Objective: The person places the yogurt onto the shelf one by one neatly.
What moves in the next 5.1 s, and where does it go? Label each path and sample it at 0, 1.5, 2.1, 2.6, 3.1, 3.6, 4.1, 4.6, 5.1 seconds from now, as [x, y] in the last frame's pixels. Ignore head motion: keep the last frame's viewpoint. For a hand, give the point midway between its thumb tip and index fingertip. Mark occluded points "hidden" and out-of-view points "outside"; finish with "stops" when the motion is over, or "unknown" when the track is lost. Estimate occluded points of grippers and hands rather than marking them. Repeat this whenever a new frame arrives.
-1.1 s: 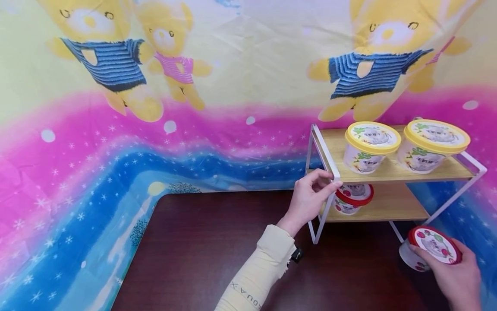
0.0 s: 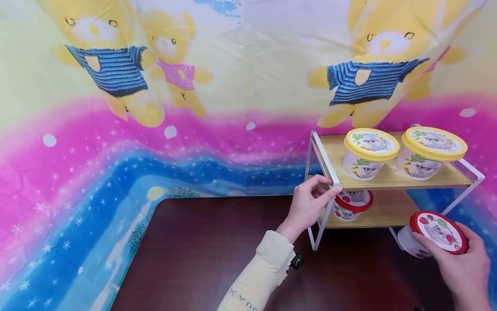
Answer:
white yogurt tub with red lid: [433, 236] [424, 213] [419, 209] [416, 206] [411, 204] [403, 203] [399, 202] stops
right hand: [448, 229] [438, 209] [432, 203] [428, 196] [422, 192] [416, 188] [411, 183] [406, 184] [406, 182]

